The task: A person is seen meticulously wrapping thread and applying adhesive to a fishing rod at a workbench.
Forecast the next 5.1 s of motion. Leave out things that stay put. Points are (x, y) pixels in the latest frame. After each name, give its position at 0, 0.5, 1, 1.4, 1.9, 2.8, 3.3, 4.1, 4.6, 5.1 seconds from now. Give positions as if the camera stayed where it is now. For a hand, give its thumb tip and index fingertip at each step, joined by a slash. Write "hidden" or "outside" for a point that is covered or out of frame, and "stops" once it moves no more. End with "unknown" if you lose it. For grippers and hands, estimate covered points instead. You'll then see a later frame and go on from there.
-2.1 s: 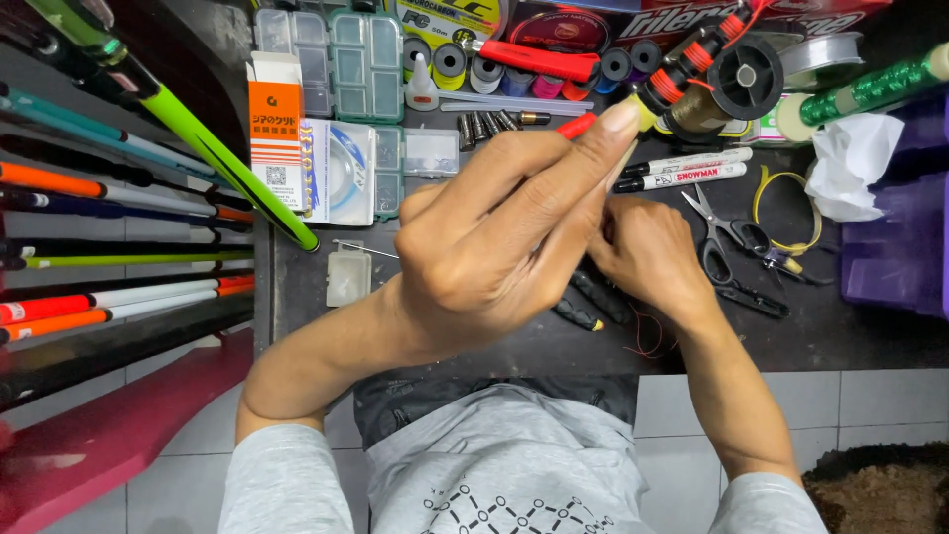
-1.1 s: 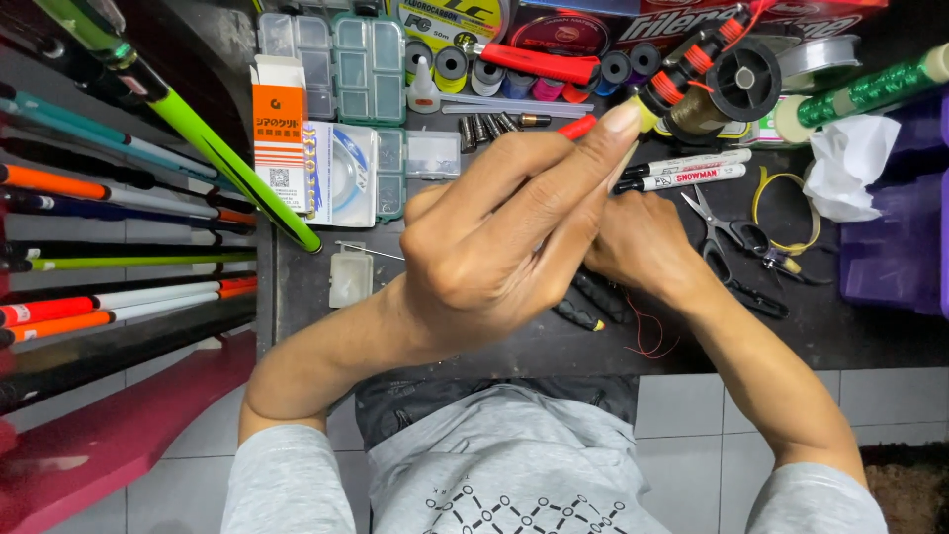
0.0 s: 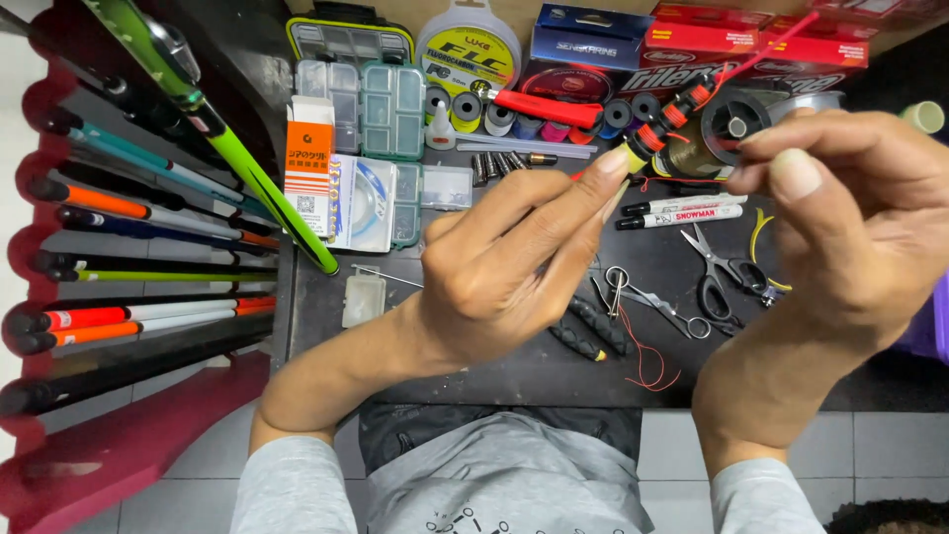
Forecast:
black fishing rod with red and yellow bands: (632, 154) (637, 155) (661, 182) (668, 176) (670, 179) (642, 215) (648, 212) (671, 188) (655, 161) (643, 153)
short loop of red thread: (697, 141) (722, 161) (699, 183) (683, 199) (662, 219) hidden hidden (702, 138) (687, 137) (686, 134)
left hand: (605, 190)/(615, 159) (604, 190)/(615, 160) (642, 225)/(648, 178) (681, 275)/(652, 176) (629, 223)/(654, 181) (636, 241)/(668, 206) (634, 242)/(666, 206) (622, 226)/(660, 191) (607, 199)/(640, 163) (616, 190)/(630, 150)
right hand: (790, 160)/(769, 143) (742, 156)/(746, 151) (658, 143)/(655, 142) (652, 227)/(638, 218) (659, 222)/(659, 222) (679, 159)/(705, 162) (682, 141)/(690, 165) (725, 132)/(837, 76) (738, 217)/(633, 201) (672, 215)/(672, 212)

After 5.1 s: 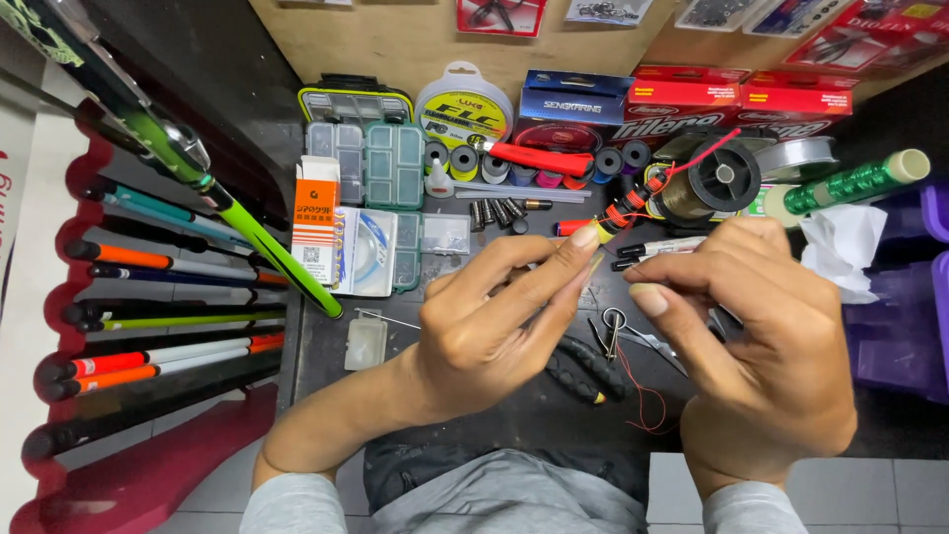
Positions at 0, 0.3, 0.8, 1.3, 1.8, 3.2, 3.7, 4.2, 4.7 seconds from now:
black fishing rod with red and yellow bands: (601, 231) (601, 231) (595, 229) (598, 235) (591, 239) (605, 254) (606, 261) (604, 261) (601, 252)
left hand: (581, 261)/(584, 232) (576, 255)/(588, 232) (568, 252)/(581, 231) (578, 276)/(576, 233) (582, 302)/(571, 236) (580, 297)/(594, 273) (570, 287)/(581, 296) (569, 301)/(586, 275) (564, 286)/(584, 270)
right hand: (634, 284)/(636, 280) (642, 318)/(641, 303) (631, 277)/(614, 260) (630, 266)/(616, 229) (637, 280)/(619, 233) (653, 286)/(636, 182) (652, 285)/(620, 184) (650, 291)/(631, 199) (657, 300)/(650, 212)

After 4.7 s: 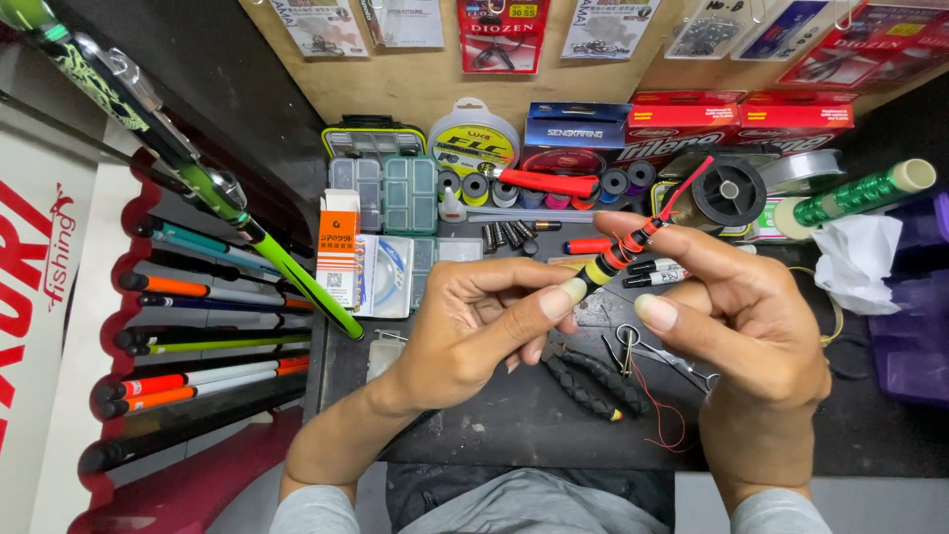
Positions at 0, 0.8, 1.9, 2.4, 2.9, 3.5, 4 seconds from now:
black fishing rod with red and yellow bands: (596, 271) (600, 276) (606, 286) (595, 277) (596, 280) (600, 277) (611, 284)
left hand: (561, 303)/(582, 288) (576, 314)/(586, 281) (583, 321)/(595, 318) (559, 297)/(573, 322) (576, 335)/(583, 298) (579, 326)/(575, 302) (584, 325)/(577, 321)
right hand: (652, 315)/(640, 233) (645, 314)/(625, 226) (641, 305)/(611, 222) (653, 312)/(633, 234) (653, 314)/(646, 235) (654, 314)/(642, 240) (646, 305)/(614, 227)

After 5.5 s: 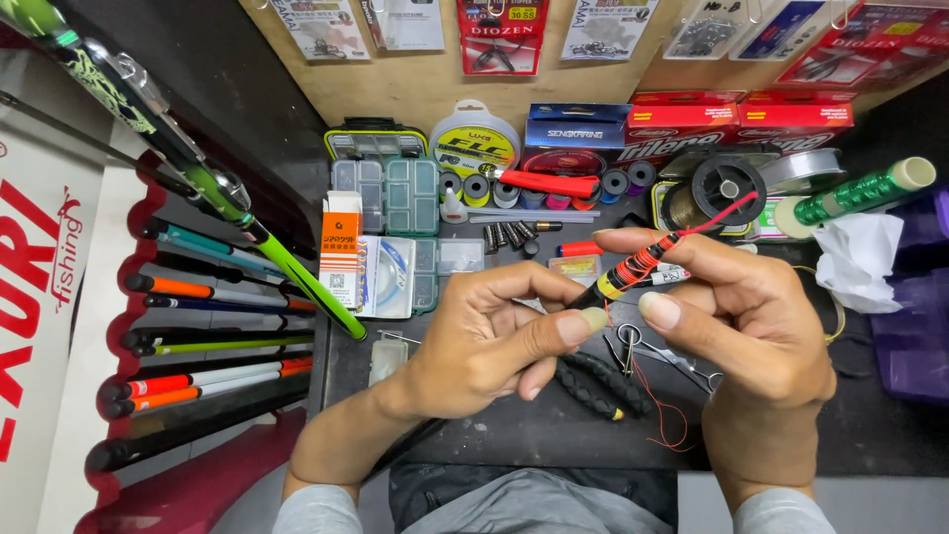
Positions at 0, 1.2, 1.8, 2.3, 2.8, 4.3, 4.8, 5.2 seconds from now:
black fishing rod with red and yellow bands: (607, 286) (582, 268) (616, 278) (632, 288) (630, 286) (624, 281) (604, 264) (590, 264)
short loop of red thread: hidden (613, 238) (654, 256) (680, 255) (674, 269) (628, 232) (623, 237) (608, 259)
left hand: (579, 325)/(583, 309) (574, 284)/(596, 326) (605, 293)/(621, 333) (626, 298)/(633, 342) (624, 295)/(631, 339) (617, 293)/(626, 328) (591, 280)/(606, 314) (580, 278)/(594, 318)
right hand: (647, 302)/(620, 242) (636, 279)/(623, 263) (687, 277)/(697, 291) (719, 236)/(712, 235) (712, 265)/(697, 258) (653, 224)/(646, 226) (717, 230)/(605, 205) (613, 295)/(600, 313)

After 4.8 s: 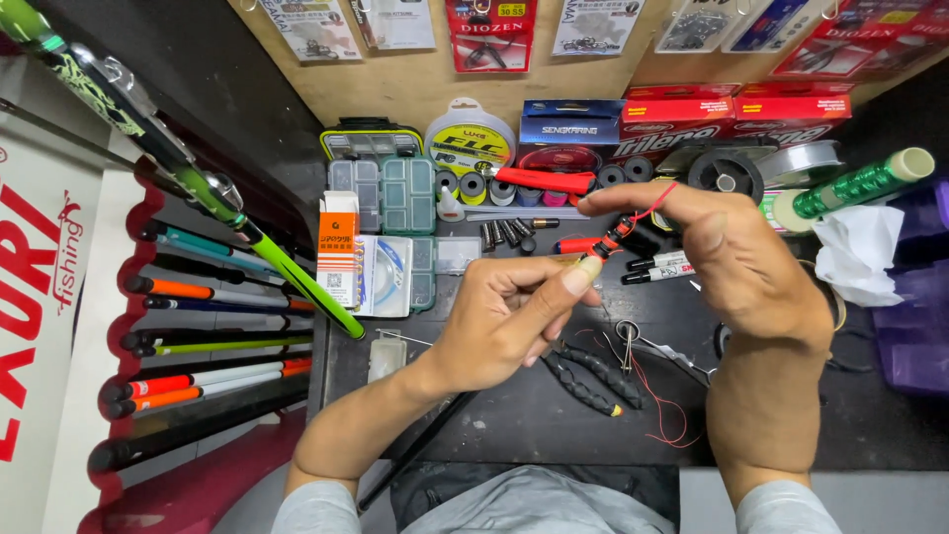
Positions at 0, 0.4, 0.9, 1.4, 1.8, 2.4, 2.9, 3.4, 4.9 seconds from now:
black fishing rod with red and yellow bands: (593, 260) (578, 259) (568, 256) (568, 245) (575, 242) (576, 256) (575, 260) (593, 263) (619, 280)
short loop of red thread: (611, 231) (598, 254) (611, 277) (636, 288) (644, 303) (643, 295) (646, 289) (655, 289) (668, 299)
left hand: (580, 275)/(597, 310) (567, 274)/(584, 314) (551, 270)/(577, 317) (555, 255)/(580, 299) (559, 255)/(582, 291) (559, 260)/(587, 312) (590, 304)/(547, 292) (599, 314)/(568, 286) (611, 314)/(602, 322)
right hand: (701, 223)/(595, 200) (603, 290)/(592, 308) (676, 295)/(659, 313) (687, 306)/(719, 338) (698, 341)/(738, 374) (689, 312)/(724, 357) (691, 307)/(710, 328) (700, 301)/(716, 327) (695, 312)/(709, 330)

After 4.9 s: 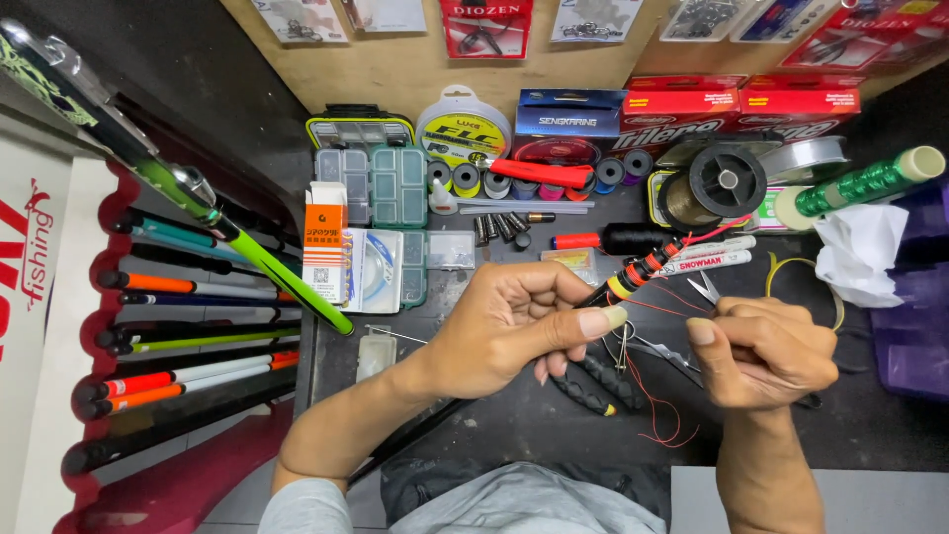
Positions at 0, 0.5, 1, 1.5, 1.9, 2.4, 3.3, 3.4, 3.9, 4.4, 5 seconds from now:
black fishing rod with red and yellow bands: (617, 286) (620, 289) (607, 271) (614, 279) (615, 280) (607, 274) (624, 288) (625, 289) (630, 296) (621, 290) (635, 302)
left hand: (607, 322)/(598, 329) (607, 325)/(620, 317) (606, 316)/(583, 291) (604, 315)/(600, 316) (599, 312)/(606, 321) (607, 327)/(584, 290) (608, 325)/(597, 325) (607, 322)/(605, 324) (620, 337)/(601, 333) (616, 345)/(600, 314) (625, 348)/(601, 330)
right hand: (695, 317)/(708, 335) (698, 322)/(710, 338) (739, 358)/(738, 351) (727, 337)/(727, 322) (706, 320)/(712, 309) (694, 315)/(700, 304) (701, 317)/(708, 307) (702, 319)/(707, 310) (700, 321)/(705, 314) (707, 339)/(702, 319) (690, 334)/(697, 323)

